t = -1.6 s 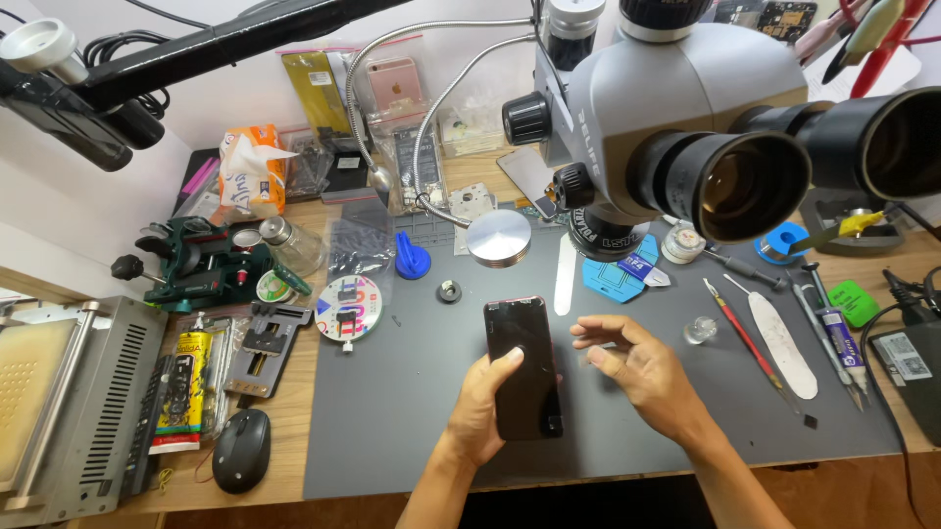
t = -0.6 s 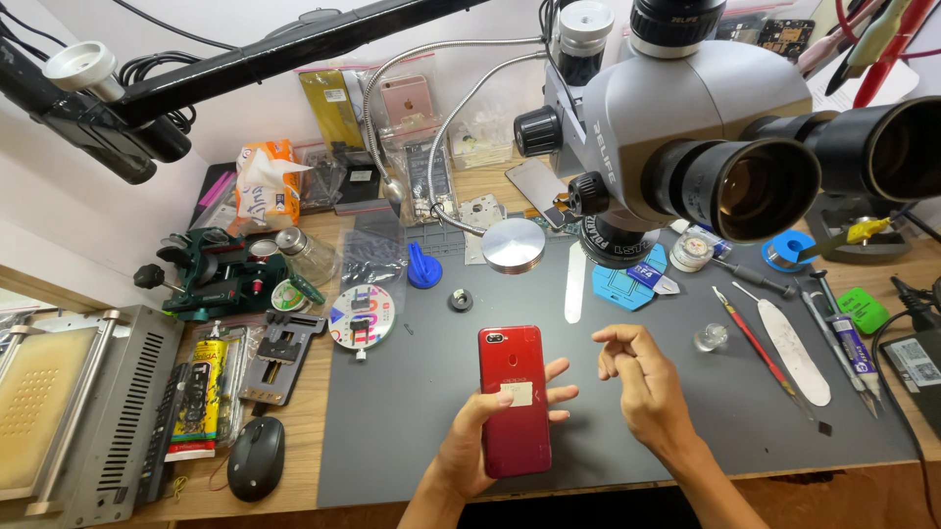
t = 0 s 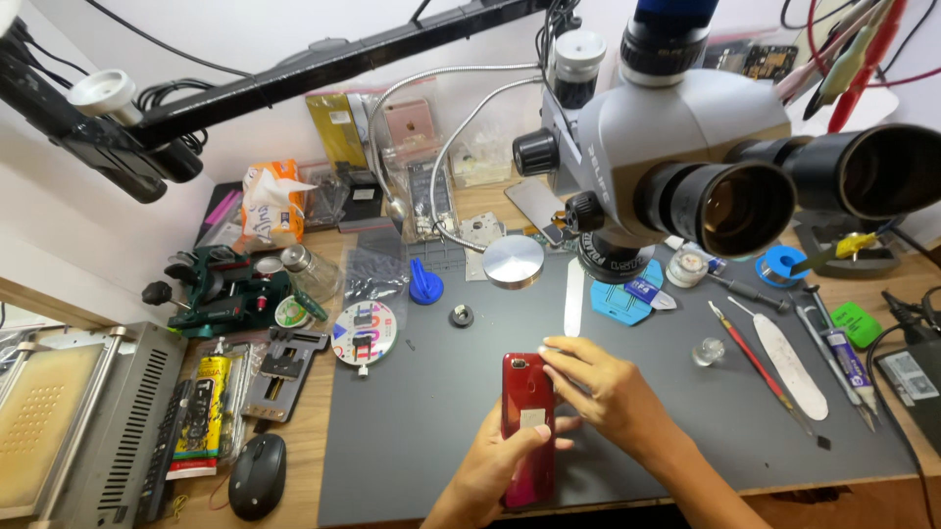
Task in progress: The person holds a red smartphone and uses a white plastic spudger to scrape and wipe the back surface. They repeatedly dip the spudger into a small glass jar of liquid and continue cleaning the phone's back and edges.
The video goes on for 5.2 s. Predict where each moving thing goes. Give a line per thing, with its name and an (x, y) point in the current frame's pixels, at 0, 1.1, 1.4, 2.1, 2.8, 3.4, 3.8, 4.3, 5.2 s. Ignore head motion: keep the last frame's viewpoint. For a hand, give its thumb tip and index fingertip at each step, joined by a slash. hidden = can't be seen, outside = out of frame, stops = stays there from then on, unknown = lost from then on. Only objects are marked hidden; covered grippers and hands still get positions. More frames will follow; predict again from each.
red smartphone: (528, 429) (537, 451) (536, 463) (533, 463) (534, 464) (533, 461) (535, 455) (548, 470) (525, 452)
left hand: (549, 424)/(551, 380) (563, 455)/(560, 402) (561, 457)/(564, 419) (557, 456)/(563, 415) (558, 459)/(561, 407) (555, 454)/(559, 416) (547, 464)/(563, 418) (561, 485)/(581, 446) (540, 448)/(525, 382)
right hand: (554, 375)/(542, 356) (564, 404)/(549, 397) (568, 409)/(555, 392) (563, 412)/(548, 391) (558, 399)/(553, 401) (560, 390)/(555, 397) (564, 385)/(560, 393) (556, 399)/(552, 402) (530, 399)/(515, 384)

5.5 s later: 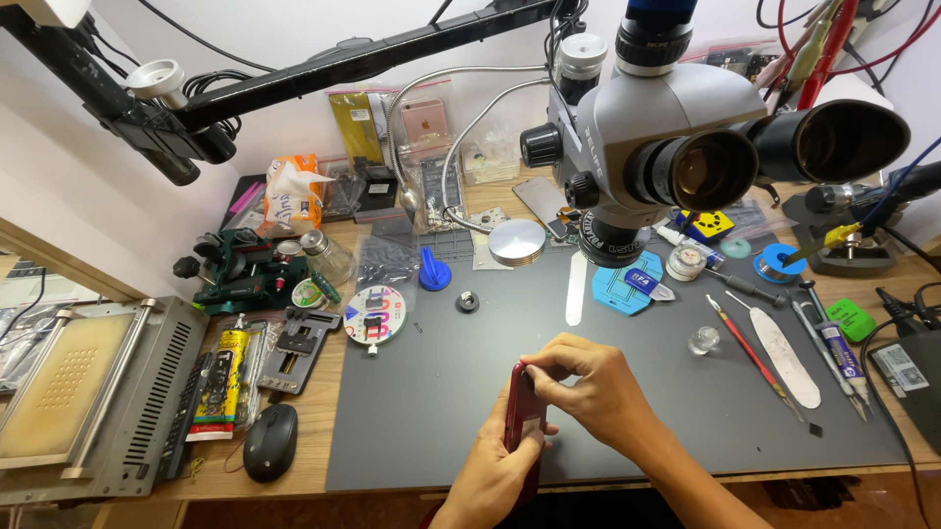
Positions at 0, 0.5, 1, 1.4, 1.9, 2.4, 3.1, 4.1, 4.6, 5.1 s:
red smartphone: (523, 429) (526, 436) (528, 436) (531, 437) (533, 412) (527, 399) (514, 400) (500, 401) (496, 403) (476, 381)
left hand: (538, 424)/(535, 368) (541, 432)/(535, 372) (545, 433)/(547, 381) (545, 433)/(543, 372) (533, 441)/(545, 370) (515, 428)/(515, 364) (518, 411)/(524, 364) (502, 400)/(527, 364) (491, 404)/(521, 358) (493, 403)/(479, 340)
right hand: (532, 372)/(521, 372) (535, 376)/(523, 368) (544, 368)/(527, 356) (535, 371)/(538, 370) (583, 342)/(565, 338) (606, 354)/(592, 374) (560, 415)/(554, 391) (557, 389)/(551, 389) (556, 382)/(557, 392) (564, 366)/(586, 381)

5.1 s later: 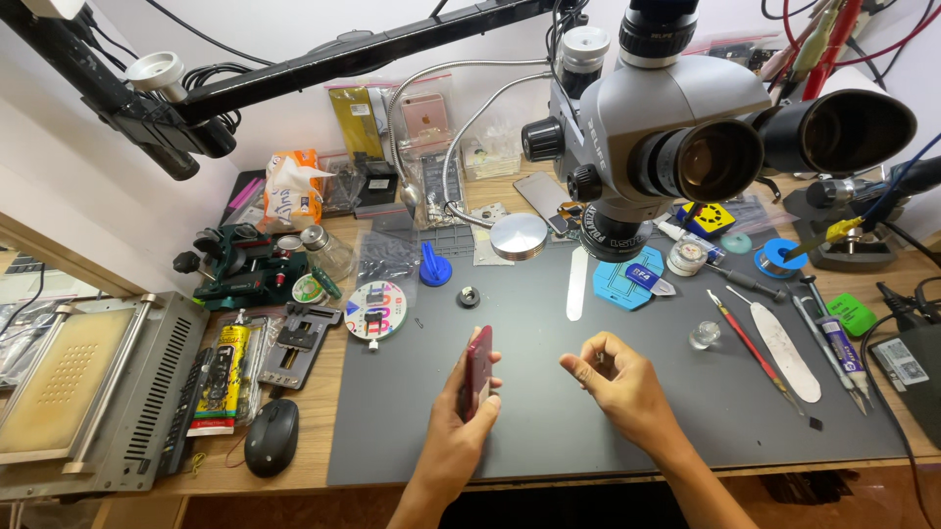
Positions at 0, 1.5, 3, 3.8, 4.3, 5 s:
red smartphone: (476, 376) (494, 405) (503, 403) (500, 404) (505, 407) (502, 414)
left hand: (493, 398)/(479, 335) (492, 384)/(512, 361) (517, 399)/(514, 354) (516, 404)/(508, 351) (515, 386)/(520, 365) (504, 392)/(519, 389)
right hand: (564, 360)/(586, 375) (579, 362)/(566, 365) (532, 401)/(526, 396) (524, 405)/(517, 386) (541, 387)/(542, 393) (530, 397)/(534, 411)

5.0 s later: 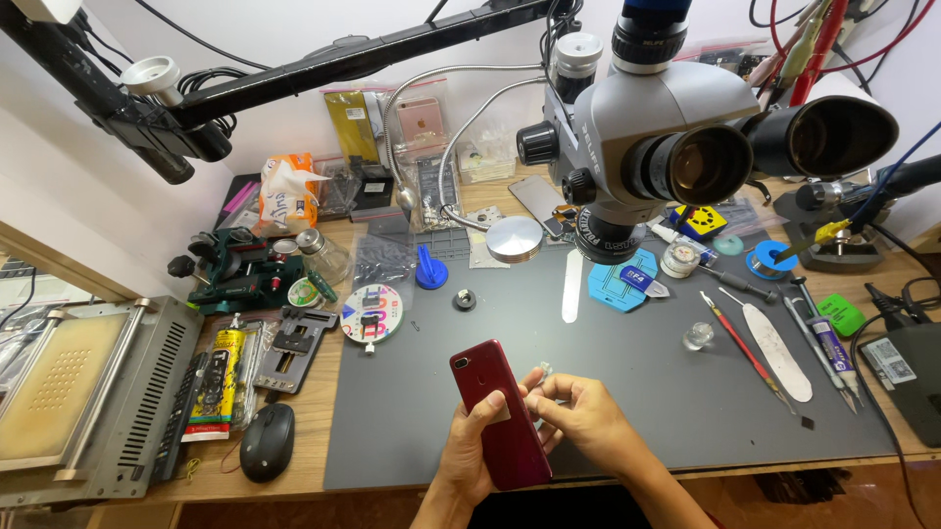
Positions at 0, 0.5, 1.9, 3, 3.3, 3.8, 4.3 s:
red smartphone: (500, 414) (493, 412) (465, 410) (478, 389) stops
left hand: (502, 392)/(517, 389) (487, 389)/(509, 393) (446, 376)/(468, 400) (492, 381)/(498, 355) (498, 385)/(507, 356) (510, 397)/(513, 356) (505, 395)/(507, 355)
right hand: (528, 398)/(532, 411) (545, 387)/(517, 402) (556, 389)/(545, 374) (532, 408)/(523, 398) (532, 401)/(528, 400) stops

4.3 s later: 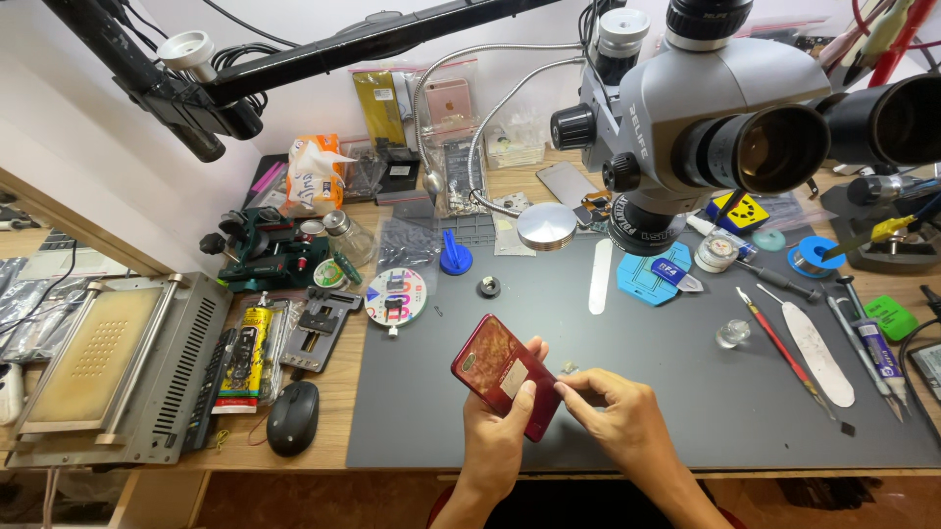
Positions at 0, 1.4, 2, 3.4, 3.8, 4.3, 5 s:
red smartphone: (507, 376) (493, 383) (479, 368) (549, 405) (551, 404) (557, 403) (551, 389)
left hand: (532, 384)/(535, 344) (506, 383)/(498, 336) (494, 360)/(480, 323) (565, 407)/(570, 368) (567, 406)/(571, 367) (572, 410)/(576, 364) (568, 406)/(563, 350)
right hand: (561, 391)/(557, 390) (560, 408)/(562, 417) (599, 395)/(569, 371) (577, 370)/(570, 343) (574, 371)/(569, 343) (581, 357)/(573, 352) (574, 360)/(566, 358)

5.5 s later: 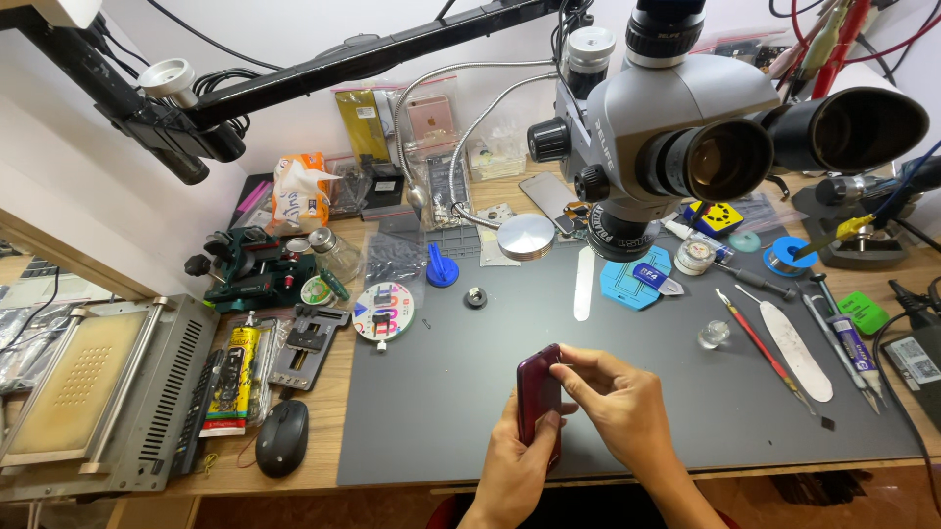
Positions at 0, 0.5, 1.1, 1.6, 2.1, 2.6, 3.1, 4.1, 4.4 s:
red smartphone: (538, 401) (533, 417) (526, 426) (494, 398) (484, 389) (523, 412) (517, 409) (490, 389) (486, 387)
crumpled clear tape scrap: (556, 374) (556, 374) (556, 374) (556, 374) (563, 381) (570, 389) (567, 389) hidden hidden
left hand: (555, 412)/(553, 373) (544, 401)/(550, 373) (531, 408)/(554, 382) (497, 381)/(511, 351) (487, 371)/(495, 351) (531, 396)/(545, 371) (523, 393)/(542, 382) (474, 368)/(504, 348) (440, 362)/(491, 340)
right hand: (557, 376)/(557, 352) (573, 349)/(567, 355) (563, 345)/(562, 347) (571, 353)/(570, 351) (583, 395)/(560, 376) (569, 382)/(562, 374) (574, 394)/(567, 382) (587, 371)/(587, 368) (600, 363)/(602, 360)

